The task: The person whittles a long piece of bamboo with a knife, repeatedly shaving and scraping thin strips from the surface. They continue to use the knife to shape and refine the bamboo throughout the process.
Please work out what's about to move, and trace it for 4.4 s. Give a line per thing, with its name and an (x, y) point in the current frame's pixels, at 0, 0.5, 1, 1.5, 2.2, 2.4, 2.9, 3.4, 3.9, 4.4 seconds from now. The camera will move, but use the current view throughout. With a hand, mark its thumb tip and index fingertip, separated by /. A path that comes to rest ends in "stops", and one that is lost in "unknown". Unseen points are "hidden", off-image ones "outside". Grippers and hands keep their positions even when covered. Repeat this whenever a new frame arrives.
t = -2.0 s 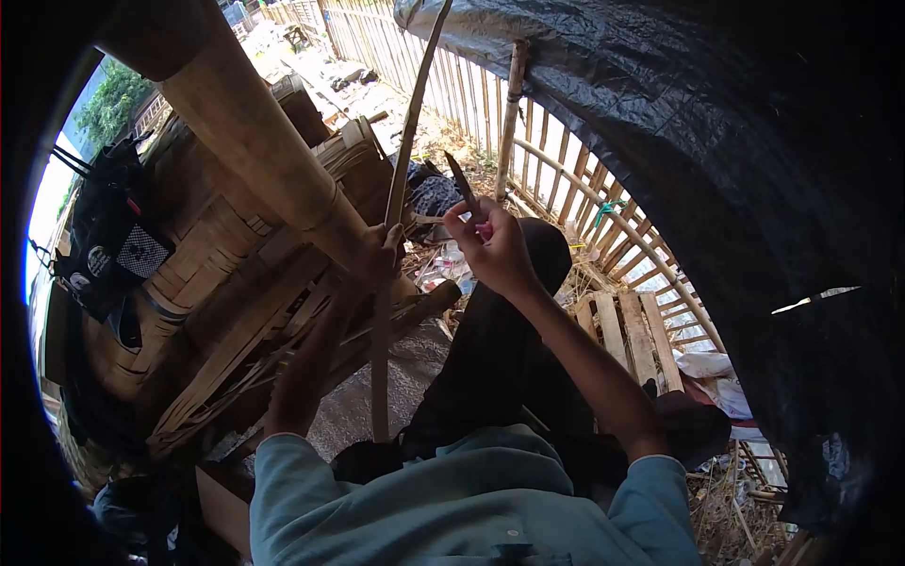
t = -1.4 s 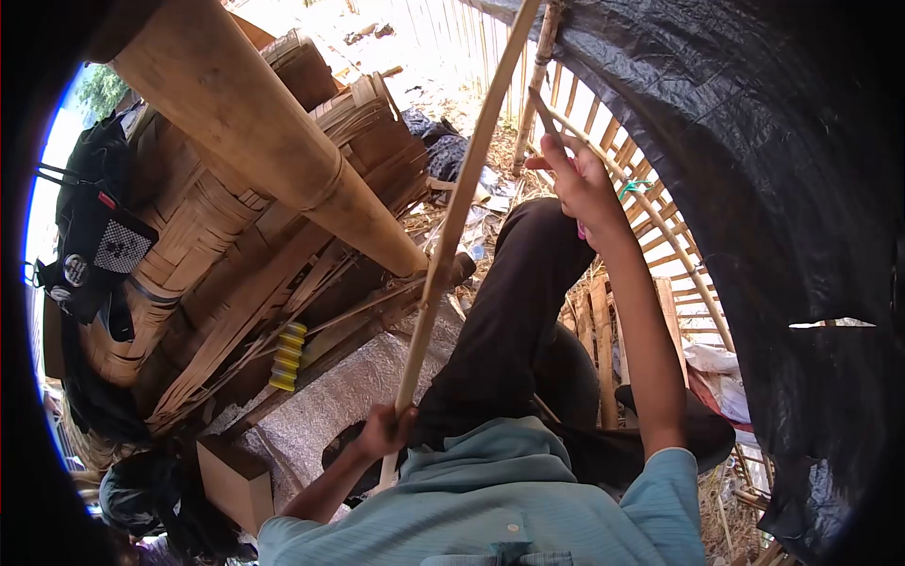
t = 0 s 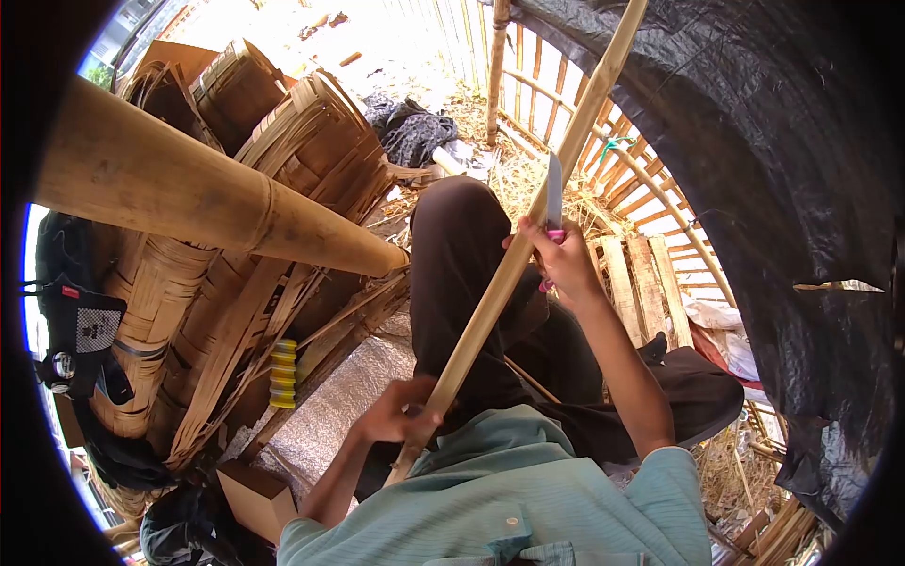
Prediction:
long bamboo strip: (518, 255) (562, 244) (559, 252) (563, 256) (568, 255) (581, 231) (577, 225) (572, 232) (582, 218) (593, 203)
knife with pink handle: (554, 215) (612, 202) (574, 281) (527, 321) (649, 204) (653, 217) (562, 278) (538, 289) (601, 198) (559, 276)
left hand: (445, 413)/(450, 398) (520, 328)/(529, 350) (516, 279)/(525, 322) (522, 294)/(538, 316) (532, 295)/(528, 328) (530, 289)/(524, 321) (536, 269)/(539, 296) (539, 277)/(553, 281) (538, 269)/(528, 297) (536, 265)/(531, 302)
right hand: (522, 218)/(520, 228) (574, 208)/(569, 221) (579, 291)/(581, 303) (522, 329)/(546, 326) (645, 209)/(652, 227) (653, 222)/(657, 232) (563, 283)/(580, 286) (534, 292)/(557, 290) (596, 205)/(614, 216) (551, 281)/(582, 281)

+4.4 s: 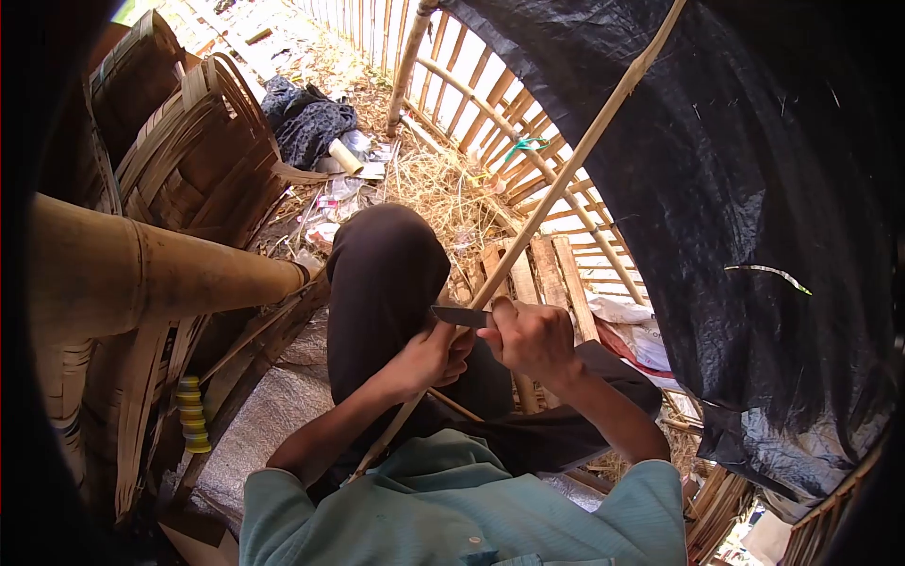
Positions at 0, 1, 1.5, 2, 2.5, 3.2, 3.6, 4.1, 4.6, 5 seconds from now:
long bamboo strip: (523, 238) (537, 214) (548, 197) (546, 190) (547, 187) (553, 184) (552, 183) (560, 188) (556, 186) (555, 176)
knife with pink handle: (482, 320) (563, 175) (591, 162) (579, 176) (541, 234) (637, 87) (578, 151) (634, 81) (598, 131) (625, 114)
right hand: (475, 327)/(507, 322) (565, 183)/(579, 201) (596, 172)/(608, 180) (573, 182)/(590, 186) (541, 246)/(567, 231) (636, 87)/(644, 108) (583, 158)/(603, 167) (633, 81)/(643, 104) (602, 140)/(621, 148) (625, 122)/(635, 132)

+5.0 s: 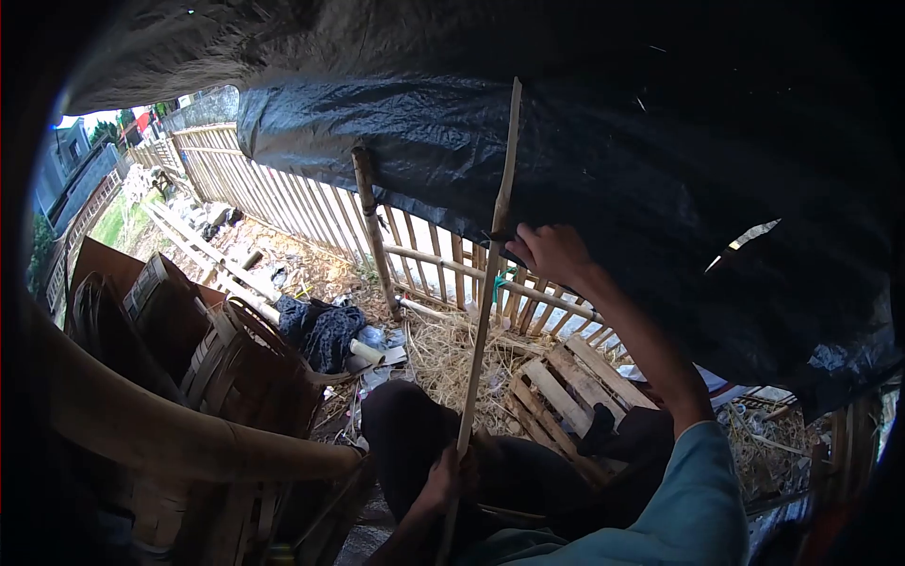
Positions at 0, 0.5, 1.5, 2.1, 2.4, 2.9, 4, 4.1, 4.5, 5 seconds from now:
long bamboo strip: (484, 314) (481, 304) (496, 292) (545, 291) (536, 297) (538, 307) (580, 341) (574, 338) (589, 325) (573, 326)
knife with pink handle: (509, 238) (535, 358) (569, 322) (539, 326) (554, 269) (558, 284) (632, 230) (621, 240) (611, 268) (623, 289)
left hand: (454, 440)/(464, 467) (447, 436)/(469, 463) (501, 275)/(505, 300) (545, 336)/(538, 342) (534, 335)/(530, 340) (537, 339)/(531, 353) (554, 401)/(554, 402) (552, 401)/(549, 400) (557, 387)/(556, 391) (559, 378)/(554, 388)
right hand: (509, 245)/(527, 243) (542, 368)/(544, 355) (577, 332)/(572, 325) (546, 337)/(558, 326) (559, 282)/(574, 270) (561, 296)/(579, 283) (635, 232)/(635, 247) (626, 241)/(623, 255) (617, 280)/(617, 280) (634, 295)/(624, 299)

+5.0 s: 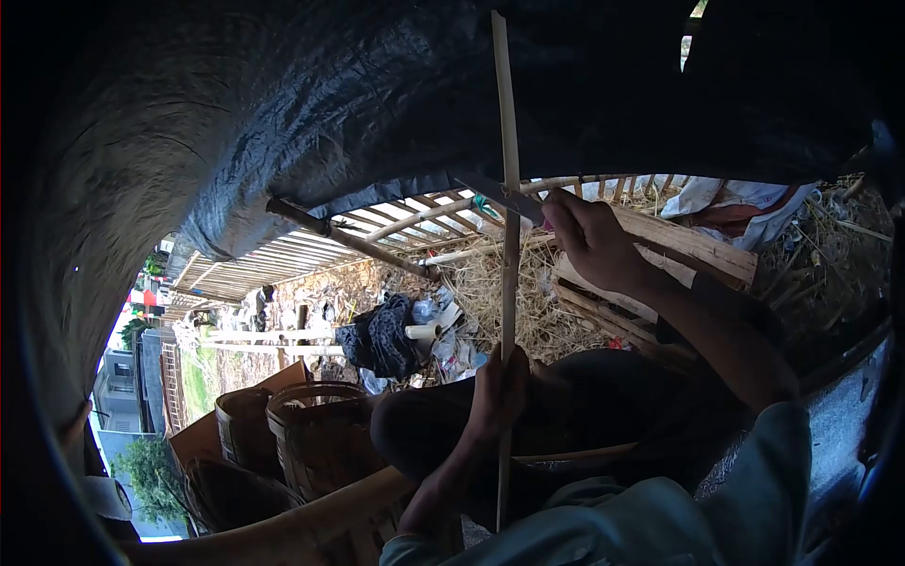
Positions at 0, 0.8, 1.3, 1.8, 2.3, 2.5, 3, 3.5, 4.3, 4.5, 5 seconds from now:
long bamboo strip: (511, 272) (502, 278) (505, 275) (503, 276) (500, 283) (483, 284) (470, 291) (472, 288) (478, 293) (477, 292) (476, 299)
knife with pink handle: (526, 208) (517, 258) (510, 259) (487, 280) (488, 243) (508, 219) (551, 168) (486, 261) (485, 235) (510, 187) (582, 118)
left hand: (518, 352)/(521, 362) (515, 352)/(516, 364) (515, 350)/(516, 361) (517, 357)/(514, 365) (511, 348)/(513, 367) (494, 339)/(496, 358) (485, 337)/(492, 354) (481, 337)/(501, 354) stops
right hand: (546, 209)/(542, 215) (534, 262)/(538, 265) (508, 294)/(511, 255) (509, 283)/(498, 275) (487, 266)/(494, 264) (482, 285)/(487, 283) (531, 193)/(555, 176) (480, 279)/(494, 265) (480, 277)/(479, 271) (494, 228)/(499, 226) (544, 133)/(562, 135)

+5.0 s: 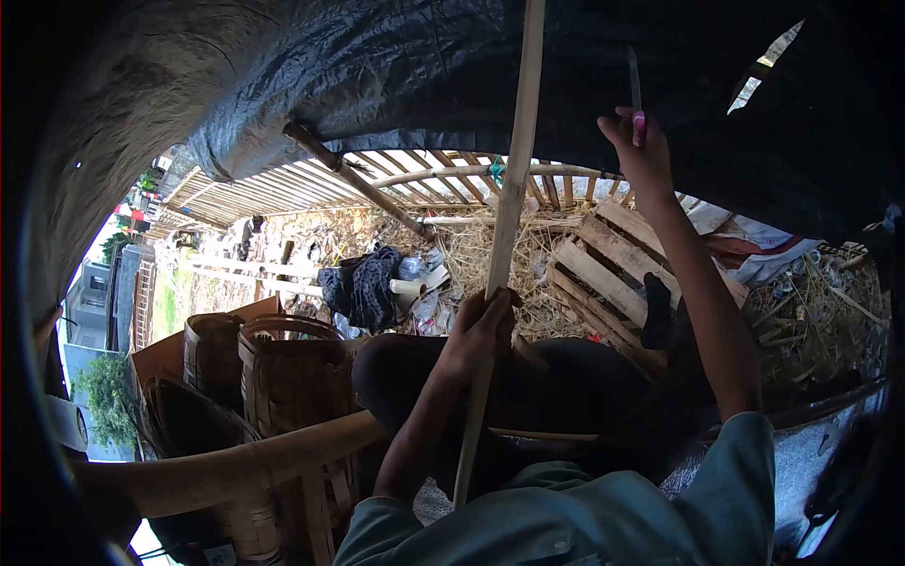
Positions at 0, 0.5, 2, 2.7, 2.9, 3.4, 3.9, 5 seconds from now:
long bamboo strip: (502, 248) (501, 273) (523, 305) (528, 334) (535, 334) (534, 318) (533, 327) (530, 309)
knife with pink handle: (638, 110) (552, 162) (492, 444) (495, 475) (537, 371) (507, 431) (499, 462) (495, 430)
left hand: (505, 289)/(516, 308) (506, 289)/(518, 305) (485, 471)/(486, 479) (497, 472)/(503, 470) (505, 473)/(510, 481) (503, 476)/(507, 486) (505, 468)/(514, 459) (504, 470)/(510, 475)
right hand: (602, 112)/(614, 120) (520, 181)/(531, 190) (493, 448)/(507, 439) (490, 477)/(521, 464) (533, 384)/(558, 383) (505, 443)/(527, 433) (494, 470)/(520, 456) (495, 439)/(520, 425)

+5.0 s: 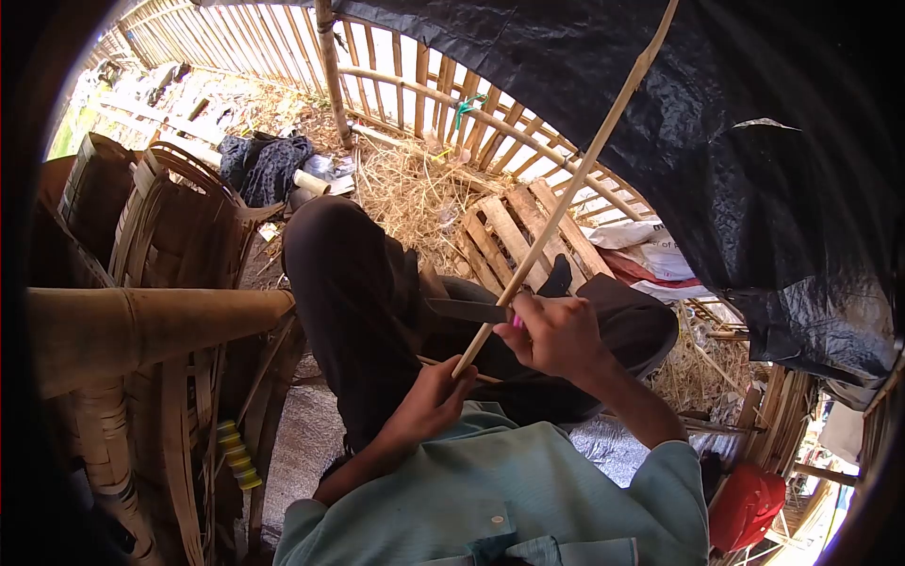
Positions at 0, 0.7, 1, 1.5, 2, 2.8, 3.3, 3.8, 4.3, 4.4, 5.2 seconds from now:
long bamboo strip: (564, 202) (589, 187) (584, 186) (593, 171) (602, 174) (616, 150) (607, 145) (608, 139) (612, 136) (613, 129) (605, 130)
knife with pink handle: (495, 314) (515, 313) (584, 221) (517, 307) (648, 123) (662, 94) (651, 98) (653, 74) (649, 89) (646, 81) (687, 70)
left hand: (479, 371)/(476, 381) (496, 324)/(495, 352) (500, 316)/(491, 347) (489, 319)/(489, 351) (501, 328)/(495, 357) (509, 322)/(503, 357) (490, 320)/(490, 356) (491, 315)/(493, 348) (498, 322)/(494, 355) (496, 315)/(493, 352) (490, 315)/(490, 355)
right hand: (498, 323)/(522, 313) (514, 322)/(539, 313) (583, 224)/(601, 228) (523, 316)/(551, 311) (649, 134)/(655, 151) (664, 101)/(680, 112) (660, 111)/(669, 128) (661, 87)/(643, 120) (660, 100)/(675, 110) (659, 88)/(666, 106) (665, 74)/(663, 76)

